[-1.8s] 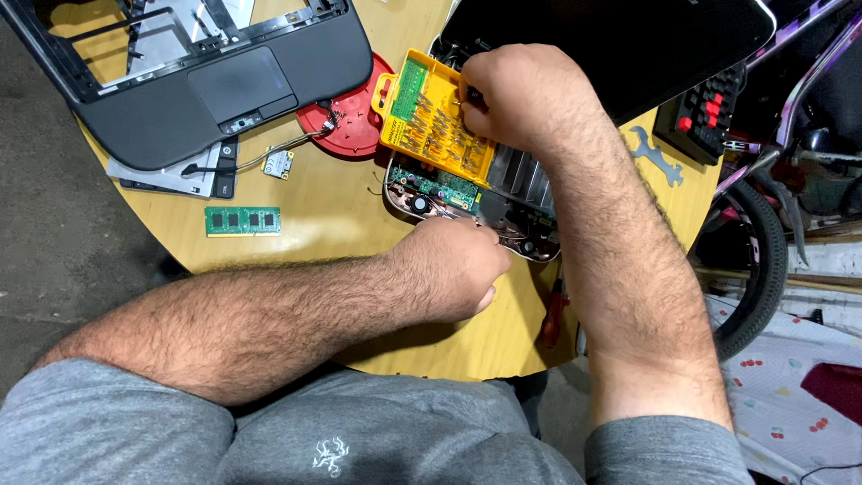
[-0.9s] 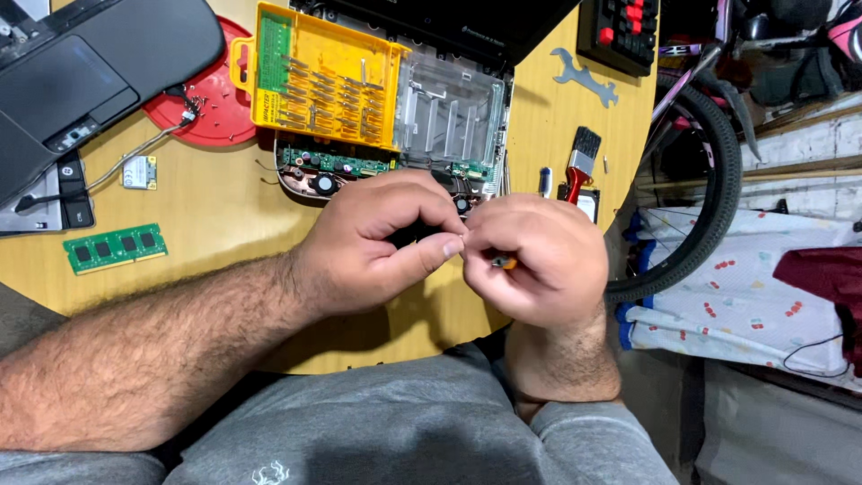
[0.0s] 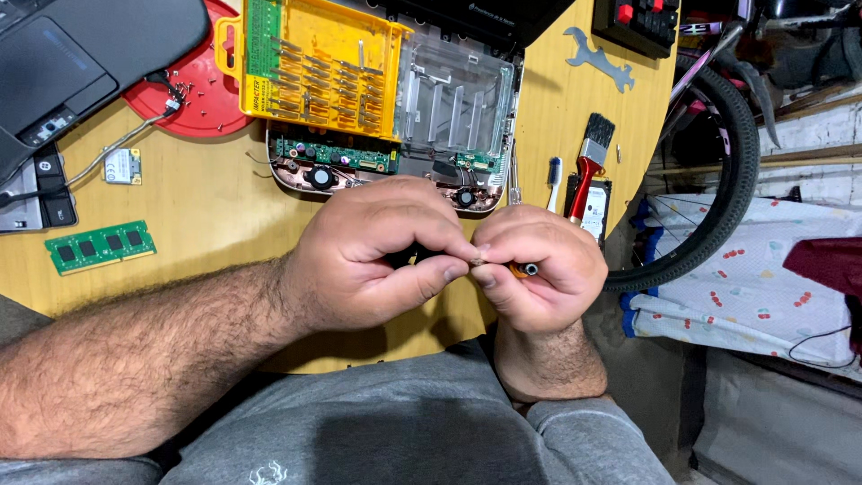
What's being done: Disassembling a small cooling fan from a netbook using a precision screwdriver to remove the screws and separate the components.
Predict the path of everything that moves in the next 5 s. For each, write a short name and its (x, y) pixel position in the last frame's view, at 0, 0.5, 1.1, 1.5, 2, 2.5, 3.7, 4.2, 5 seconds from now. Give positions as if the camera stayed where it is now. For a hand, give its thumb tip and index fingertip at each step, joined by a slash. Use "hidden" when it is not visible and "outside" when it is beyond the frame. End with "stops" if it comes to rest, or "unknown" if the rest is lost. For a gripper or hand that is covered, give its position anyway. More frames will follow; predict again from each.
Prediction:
orange and red precision screwdriver: (521, 271) (511, 269) (483, 260) (491, 265) (510, 281) (586, 225) hidden (644, 306) (571, 308)
small black and grey cooling fan: (407, 256) (407, 254) (417, 259) (415, 251) (413, 229) (439, 209) (469, 268) (462, 262) (457, 280)
small metal screwdriver bit: (477, 263) (469, 254) (472, 250) (474, 248) (476, 244) (570, 162) hidden (522, 276) (484, 254)
left hand: (467, 262)/(476, 255) (471, 258)/(466, 252) (467, 258)/(465, 250) (472, 256)/(471, 248) (468, 237)/(465, 229) (454, 251)/(430, 197) (463, 258)/(478, 233) (461, 229)/(458, 220) (464, 245)/(466, 244)
right hand: (480, 269)/(482, 256) (466, 264)/(470, 252) (446, 254)/(444, 237) (443, 277)/(466, 231) (478, 303)/(500, 286) (580, 249)/(599, 257) (450, 316)/(502, 237) (790, 338)/(607, 274) (558, 318)/(652, 337)

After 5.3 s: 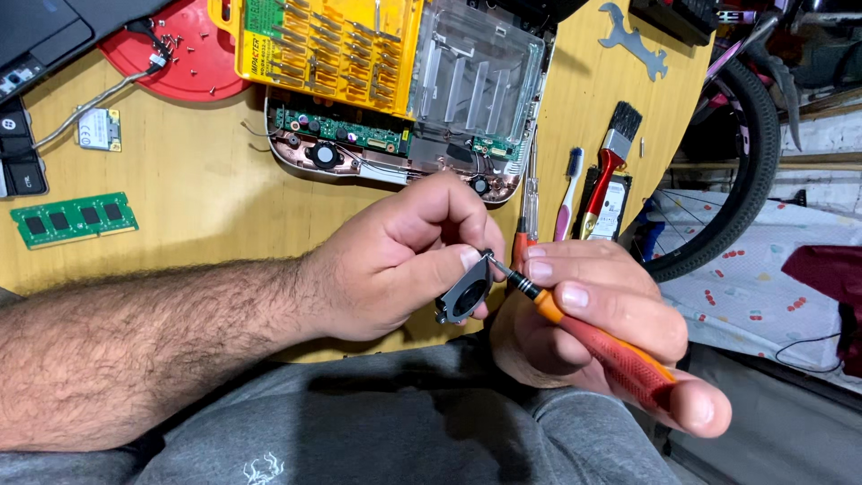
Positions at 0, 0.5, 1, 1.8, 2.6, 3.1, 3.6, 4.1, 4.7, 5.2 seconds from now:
orange and red precision screwdriver: (593, 337) (602, 352) (616, 318) (588, 347) (582, 352) (589, 352) (595, 356) (588, 343) (591, 347) (594, 359)
small black and grey cooling fan: (465, 291) (461, 316) (462, 315) (463, 315) (463, 304) (462, 307) (465, 308) (465, 309) (463, 314) (463, 316)
small metal screwdriver bit: (500, 265) (498, 284) (503, 279) (493, 285) (494, 282) (494, 284) stops
left hand: (478, 250)/(474, 253) (479, 273)/(481, 276) (485, 273)/(473, 270) (478, 276)/(477, 279) (472, 269)/(472, 273) (471, 273)/(472, 278) (471, 277)/(484, 274) (470, 273)/(470, 276) (473, 280)/(473, 283) (470, 281)/(474, 284)
right hand: (577, 347)/(699, 396) (562, 352)/(574, 308) (585, 325)/(767, 368) (563, 352)/(585, 314) (552, 360)/(593, 324) (553, 357)/(581, 317) (544, 341)/(561, 326) (568, 342)/(620, 321) (566, 354)/(585, 319) (555, 356)/(571, 335)

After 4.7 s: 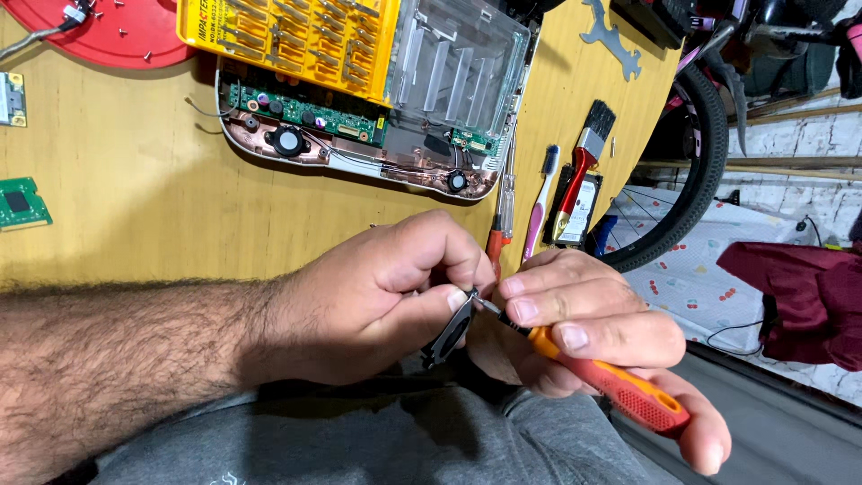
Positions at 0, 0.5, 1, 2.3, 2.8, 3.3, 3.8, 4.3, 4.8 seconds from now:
orange and red precision screwdriver: (589, 370) (593, 384) (591, 370) (589, 375) (584, 380) (573, 371) (572, 370) (572, 370) (591, 333)
small black and grey cooling fan: (450, 330) (449, 332) (450, 339) (450, 338) (453, 332) (451, 321) (447, 326) (447, 328) (442, 302)
small metal screwdriver bit: (488, 304) (484, 305) (492, 314) (495, 316) (492, 314) (485, 302) (481, 305) (478, 304) (495, 287)
left hand: (462, 293)/(460, 295) (458, 295)/(460, 296) (459, 305)/(459, 300) (463, 302)/(464, 302) (458, 297)/(464, 298) (459, 288)/(457, 285) (454, 292)/(460, 289) (453, 293)/(458, 289) (454, 265)/(473, 265)
right hand: (564, 378)/(582, 338) (554, 382)/(566, 355) (569, 384)/(618, 348) (579, 393)/(684, 396) (568, 395)/(591, 351) (540, 374)/(579, 341) (540, 378)/(571, 338) (542, 375)/(567, 340) (584, 356)/(708, 370)

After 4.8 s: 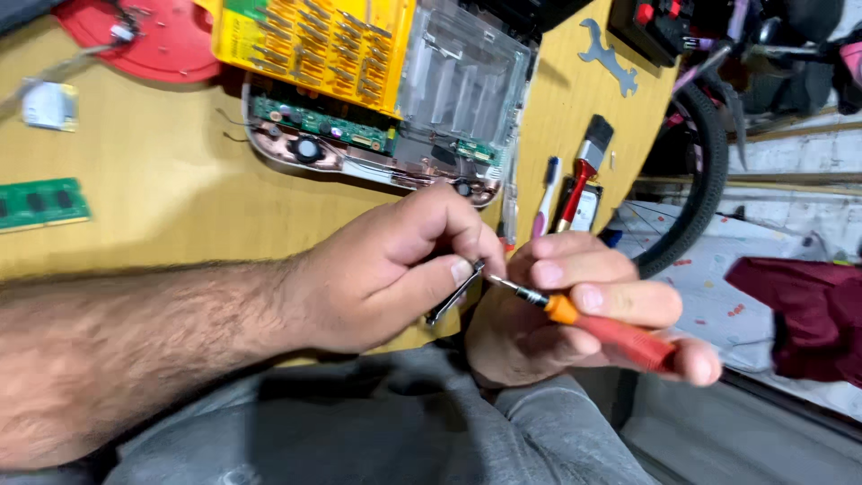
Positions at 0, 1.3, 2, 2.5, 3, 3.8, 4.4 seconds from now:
orange and red precision screwdriver: (593, 325) (574, 300) (545, 271) (533, 273) (530, 269) (525, 258) (535, 252)
small black and grey cooling fan: (455, 294) (407, 222) hidden hidden hidden hidden hidden
small metal screwdriver bit: (504, 283) (477, 244) hidden hidden hidden hidden hidden
left hand: (466, 259)/(483, 261) (464, 235)/(449, 244) outside outside (339, 4)/outside outside/(345, 1) outside
right hand: (587, 345)/(701, 356) (562, 316)/(625, 317) (498, 238)/(518, 243) (490, 238)/(510, 242) (491, 234)/(508, 240) (485, 228)/(502, 230) (489, 229)/(512, 225)

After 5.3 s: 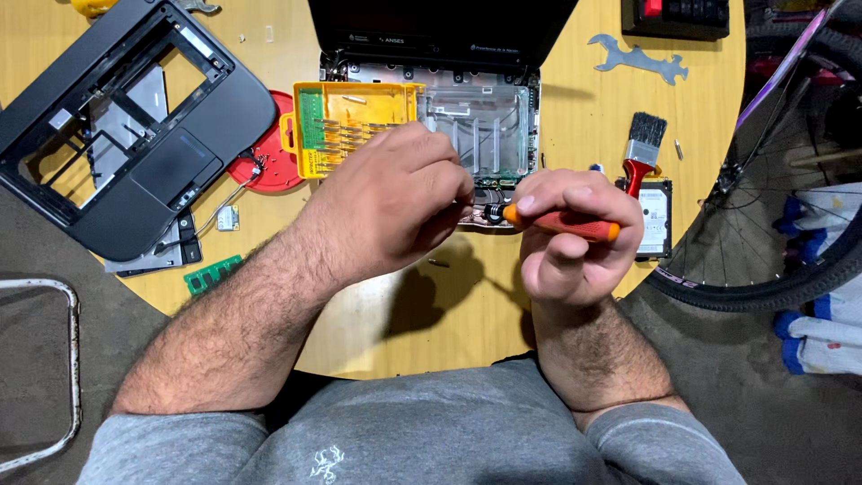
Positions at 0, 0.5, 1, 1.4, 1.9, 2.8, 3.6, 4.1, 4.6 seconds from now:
orange and red precision screwdriver: (555, 221) (552, 218) (606, 209) (615, 225) (593, 285) (570, 297) (544, 296) (547, 295) (541, 287)
small black and grey cooling fan: hidden hidden (447, 235) (471, 245) (475, 269) (472, 285) (467, 284) (464, 290) (460, 294)
small metal screwdriver bit: (474, 207) (476, 221) (523, 219) (540, 240) (503, 255) (494, 261) (478, 258) (475, 259) (472, 262)
left hand: (461, 195)/(457, 199) (475, 222)/(460, 218) (436, 221)/(480, 212) (463, 245)/(469, 220) (470, 240)/(484, 223) (473, 255)/(479, 252) (471, 256)/(471, 254) (466, 260)/(476, 260) (458, 267)/(472, 262)
right hand: (574, 246)/(577, 197) (564, 234)/(574, 194) (629, 216)/(648, 175) (643, 231)/(655, 191) (568, 299)/(735, 309) (568, 310)/(626, 284) (527, 300)/(546, 284) (507, 290)/(537, 279) (512, 287)/(555, 268)

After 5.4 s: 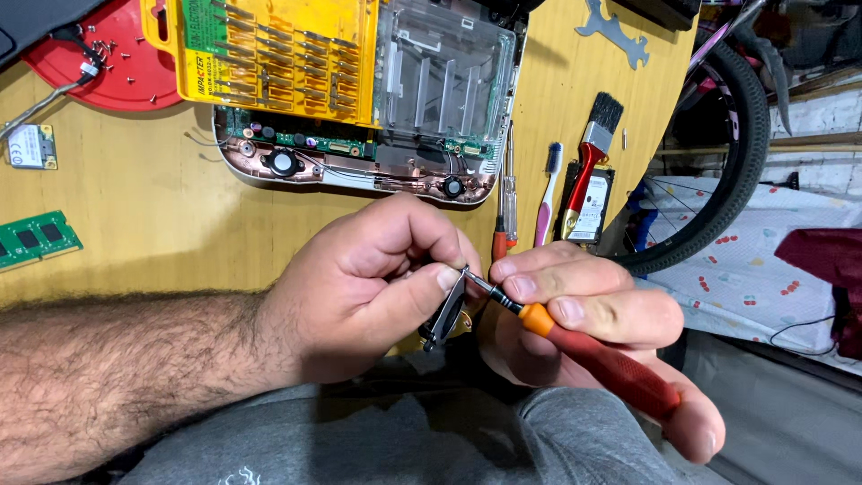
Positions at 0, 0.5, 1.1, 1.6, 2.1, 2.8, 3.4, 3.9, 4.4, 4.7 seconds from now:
orange and red precision screwdriver: (582, 348) (580, 346) (571, 349) (566, 338) (580, 342) (569, 335) (581, 335) (657, 380) (599, 358) (610, 355)
small black and grey cooling fan: (444, 311) (450, 310) (485, 301) (488, 283) (479, 239) (493, 284) (490, 280) (505, 269) (502, 298) (498, 295)
small metal screwdriver bit: (480, 282) (485, 283) (492, 278) (504, 249) (539, 245) hidden hidden (560, 300) (494, 307) (503, 304)
left hand: (451, 277)/(455, 271) (455, 276)/(460, 267) (461, 276)/(472, 274) (444, 268)/(469, 255) (457, 269)/(498, 198) (438, 279)/(480, 230) (458, 295)/(480, 239) (466, 292)/(481, 260) (471, 307)/(480, 290) (468, 302)/(469, 284)
right hand: (528, 336)/(575, 310) (533, 330)/(706, 400) (535, 341)/(677, 399) (540, 327)/(587, 324) (552, 344)/(615, 354) (465, 331)/(543, 301) (475, 330)/(553, 297) (665, 441)/(730, 396) (603, 392)/(745, 406) (595, 379)/(608, 331)

